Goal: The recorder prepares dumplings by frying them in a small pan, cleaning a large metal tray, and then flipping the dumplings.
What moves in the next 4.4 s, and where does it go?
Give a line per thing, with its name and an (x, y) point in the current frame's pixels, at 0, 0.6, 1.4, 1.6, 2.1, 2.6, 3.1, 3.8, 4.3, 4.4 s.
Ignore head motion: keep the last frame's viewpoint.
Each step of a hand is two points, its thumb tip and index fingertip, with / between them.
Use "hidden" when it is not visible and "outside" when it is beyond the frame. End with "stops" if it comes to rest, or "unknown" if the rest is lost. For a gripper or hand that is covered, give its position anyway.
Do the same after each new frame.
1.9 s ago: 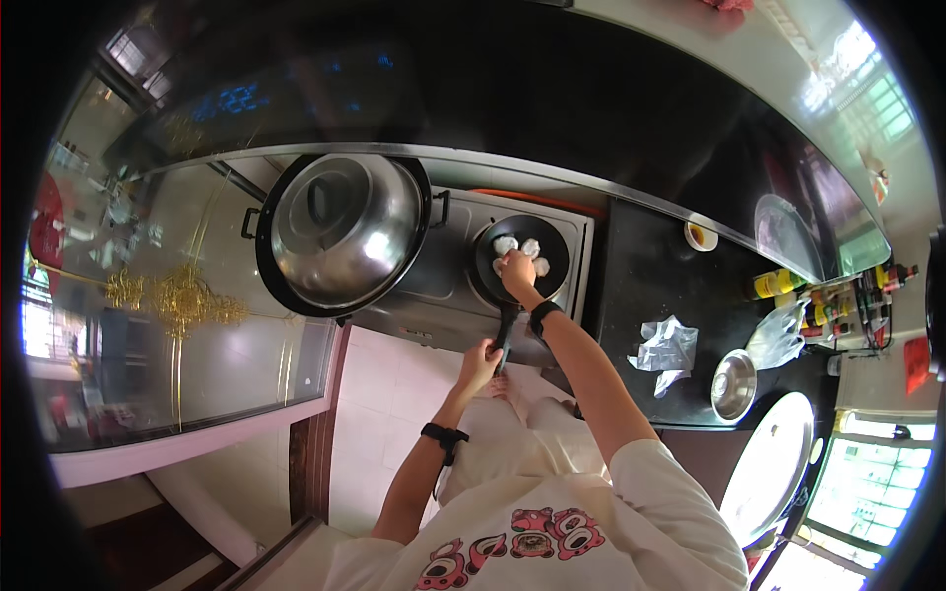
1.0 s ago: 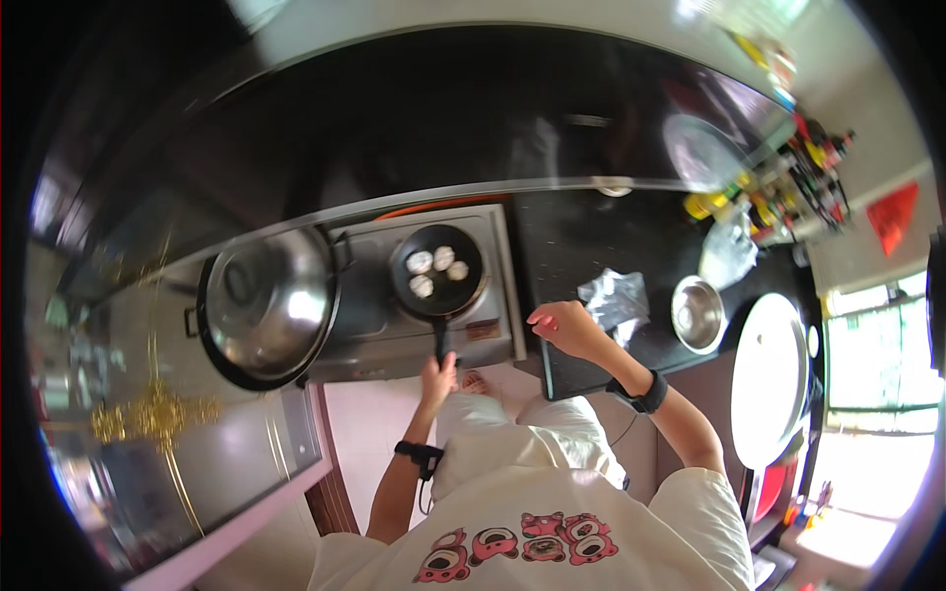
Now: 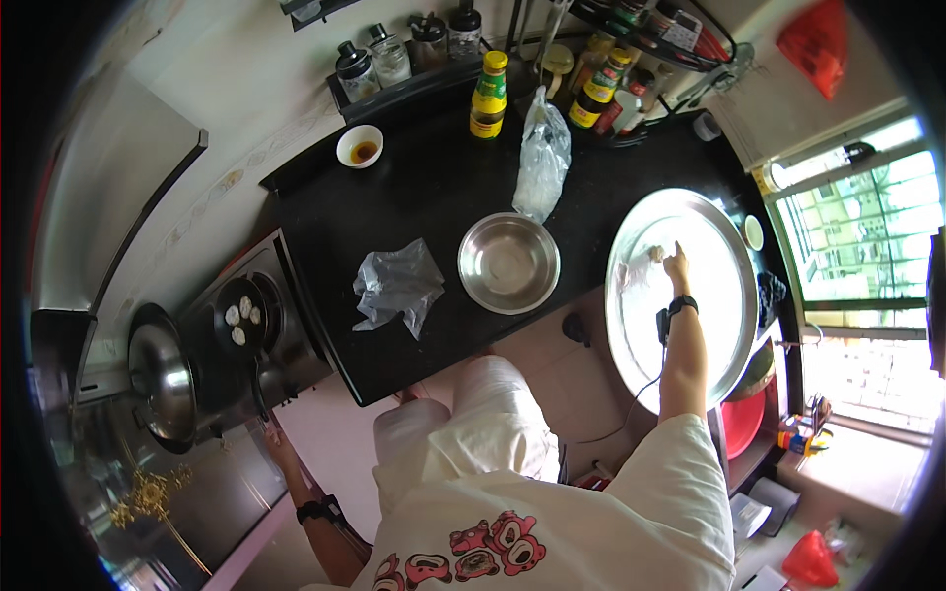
white dumpling: (655, 254) (650, 269) (365, 274) (261, 337) (240, 344) (231, 319) (235, 320) (233, 327) stops
left hand: (276, 427)/(269, 427) (311, 445)/(302, 441) (270, 420)/(265, 417) (273, 400)/(268, 397) (277, 394)/(281, 393) (276, 387)/(280, 387) stops
right hand: (667, 258)/(674, 242) (654, 262)/(663, 263) (417, 241)/(423, 226) (289, 309)/(291, 299) (258, 328)/(258, 323) (254, 298)/(257, 290) (256, 300)/(258, 291) (268, 319)/(265, 316) (249, 314)/(244, 315) (251, 314)/(246, 312)

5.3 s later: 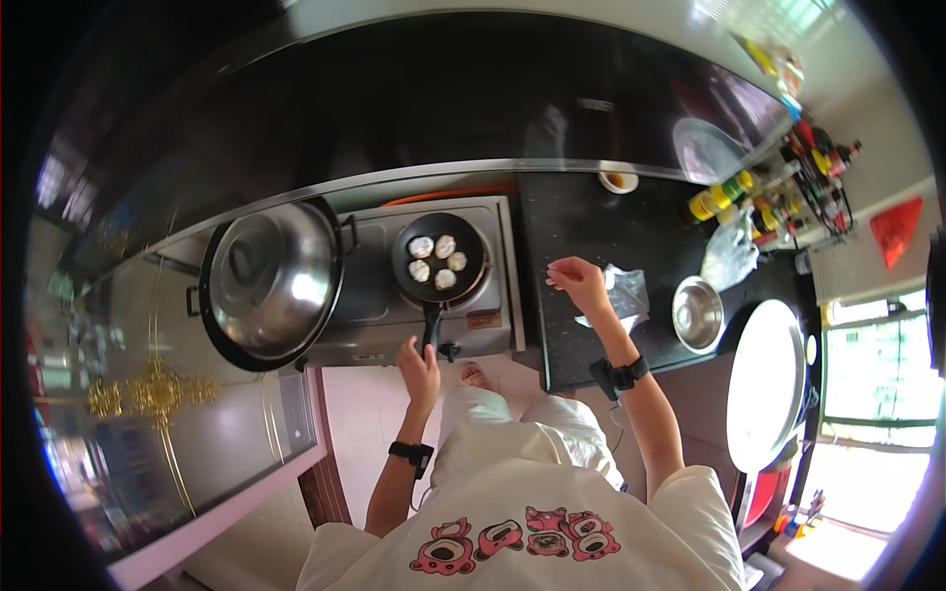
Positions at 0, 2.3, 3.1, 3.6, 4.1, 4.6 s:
white paper tissue: hidden (770, 398) (750, 389) (752, 389) (747, 381) (777, 393)
left hand: (430, 347)/(420, 339) (718, 317)/(709, 309) (716, 319)/(713, 310) (716, 319)/(715, 310) (719, 321)/(718, 312) (725, 324)/(724, 315)
right hand: (555, 272)/(553, 266) (768, 399)/(769, 397) (748, 398)/(754, 392) (749, 399)/(755, 390) (748, 394)/(755, 386) (775, 397)/(778, 394)

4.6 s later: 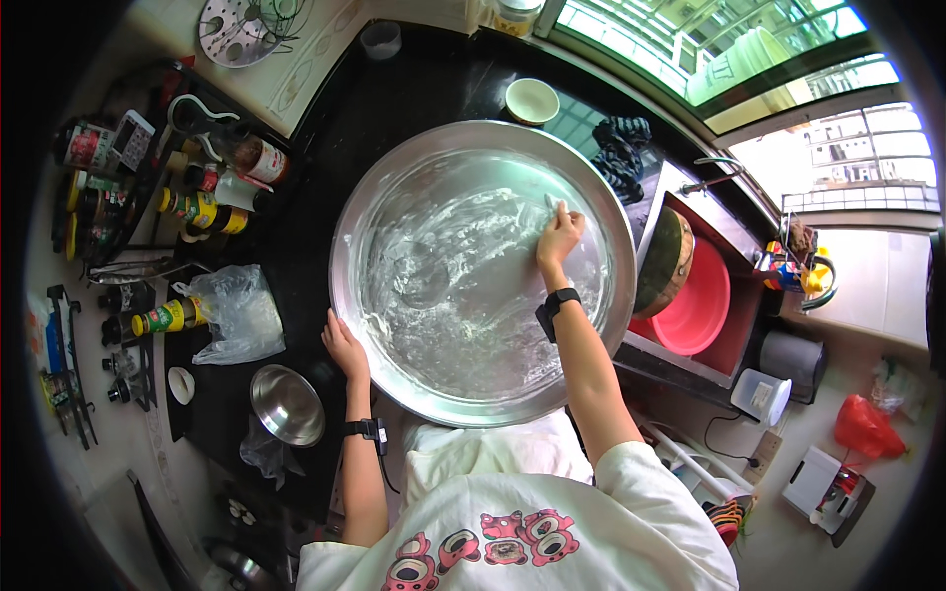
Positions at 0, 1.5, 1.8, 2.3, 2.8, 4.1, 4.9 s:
white paper tissue: (554, 205) (505, 174) (410, 278) (522, 159) (370, 212) (404, 317) (403, 341)
right hand: (557, 215)/(559, 205) (509, 184)/(507, 172) (434, 260)/(420, 251) (536, 159)/(535, 154) (384, 205)/(380, 200) (421, 310)/(405, 310) (419, 328)/(404, 332)

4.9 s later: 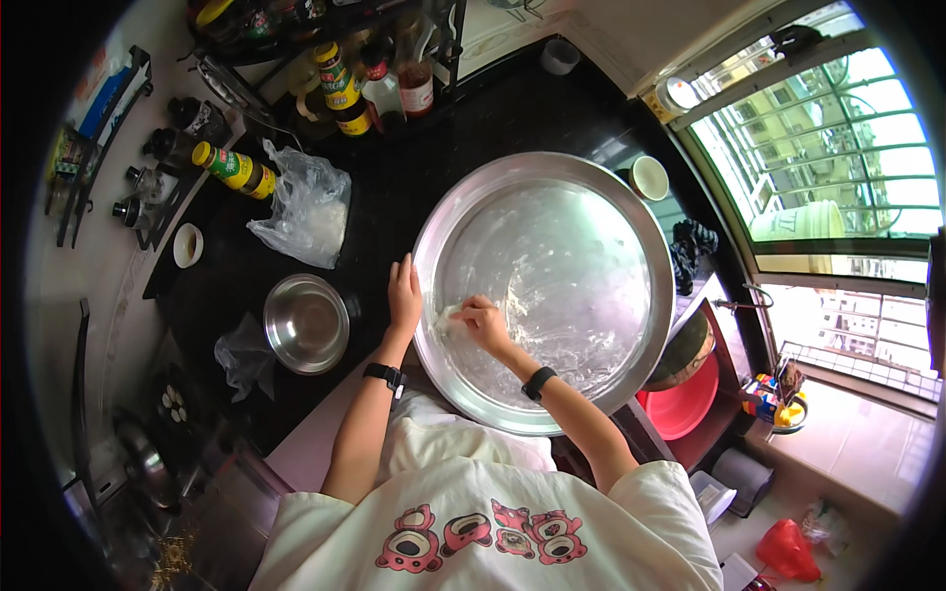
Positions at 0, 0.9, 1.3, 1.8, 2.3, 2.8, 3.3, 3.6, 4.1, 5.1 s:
white paper tissue: (449, 318) (500, 313) (497, 313) (620, 329) (520, 344) (565, 311) (609, 253) (633, 304) (556, 384) (489, 369)
right hand: (469, 314)/(456, 310) (519, 321)/(510, 310) (513, 329)/(506, 316) (625, 341)/(627, 326) (535, 353)/(540, 333) (568, 328)/(571, 317) (615, 261)/(612, 255) (641, 310)/(639, 314) (560, 398)/(560, 393) (507, 381)/(514, 368)

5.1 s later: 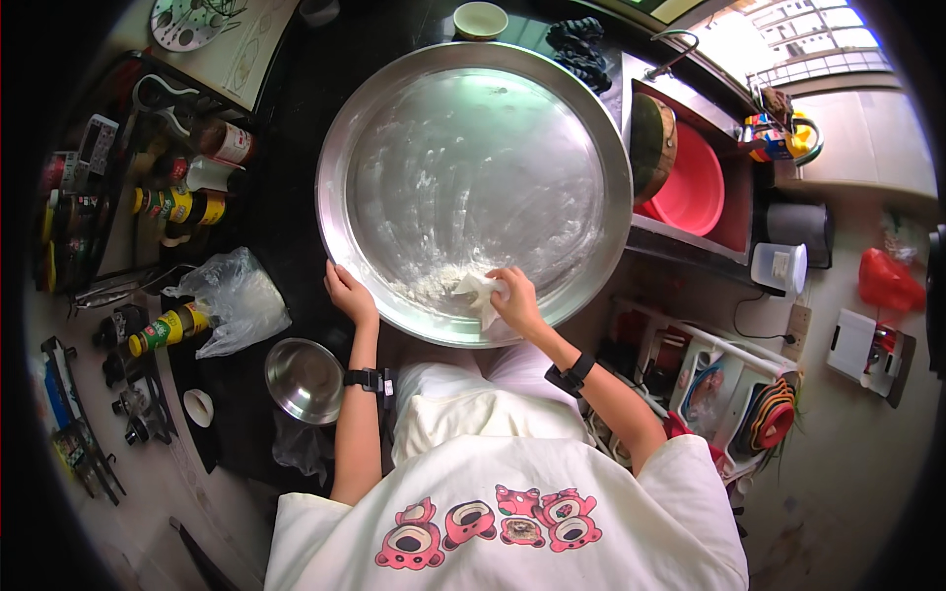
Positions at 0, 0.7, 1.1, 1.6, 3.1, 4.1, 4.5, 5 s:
white paper tissue: (479, 293) (491, 256) (489, 229) (492, 218) (430, 245) (369, 244) (421, 303) (423, 303)
left hand: (338, 266)/(330, 259) (465, 242)/(457, 214) (486, 229)/(477, 215) (515, 258)/(509, 232) (371, 302)/(361, 294) stops
right hand: (503, 290)/(499, 274) (507, 246)/(495, 222) (510, 223)/(504, 214) (508, 210)/(498, 200) (450, 235)/(426, 239) (383, 238)/(367, 248) (430, 291)/(420, 303) (430, 290)/(421, 305)

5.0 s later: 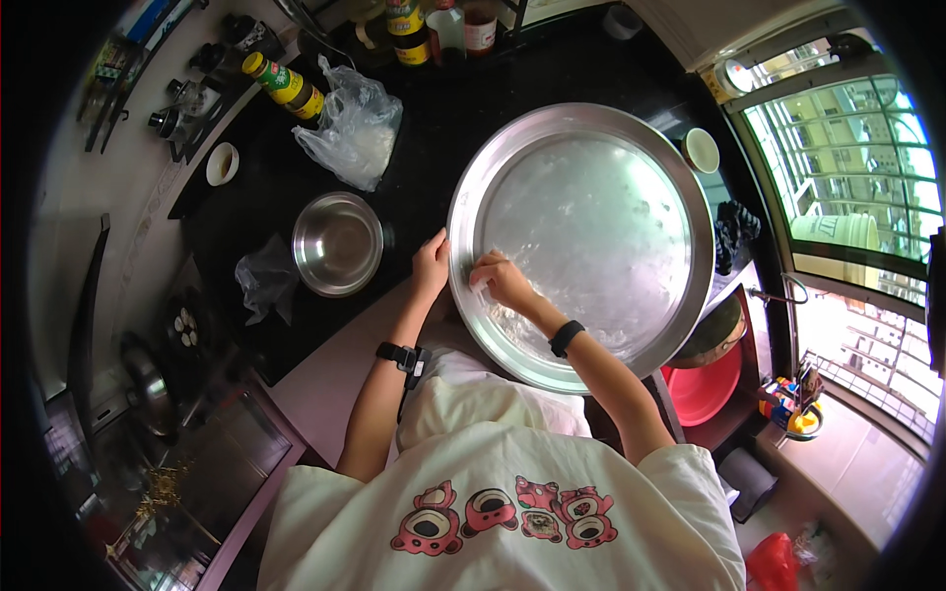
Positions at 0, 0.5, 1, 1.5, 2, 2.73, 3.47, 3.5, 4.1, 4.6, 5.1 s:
white paper tissue: (477, 282) (488, 252) (495, 246) (543, 264) (544, 307) (634, 331) (546, 340) (555, 337) (620, 334) (580, 341) (515, 327)
left hand: (447, 240)/(444, 229) (447, 239)/(442, 225) (449, 237)/(443, 225) (450, 237)/(446, 224) (446, 237)/(444, 225) (440, 237)/(437, 224) (439, 234)/(437, 222) (439, 234)/(438, 222) (444, 235)/(446, 224) (451, 233)/(453, 229) (449, 252)/(453, 251)
right hand: (491, 279)/(476, 282) (507, 252)/(489, 252) (515, 247)/(496, 245) (559, 275)/(539, 262) (559, 319)/(545, 300) (633, 346)/(639, 327) (557, 358)/(551, 337) (570, 353)/(567, 332) (617, 351)/(620, 332) (582, 357)/(588, 336) (532, 330)/(515, 312)

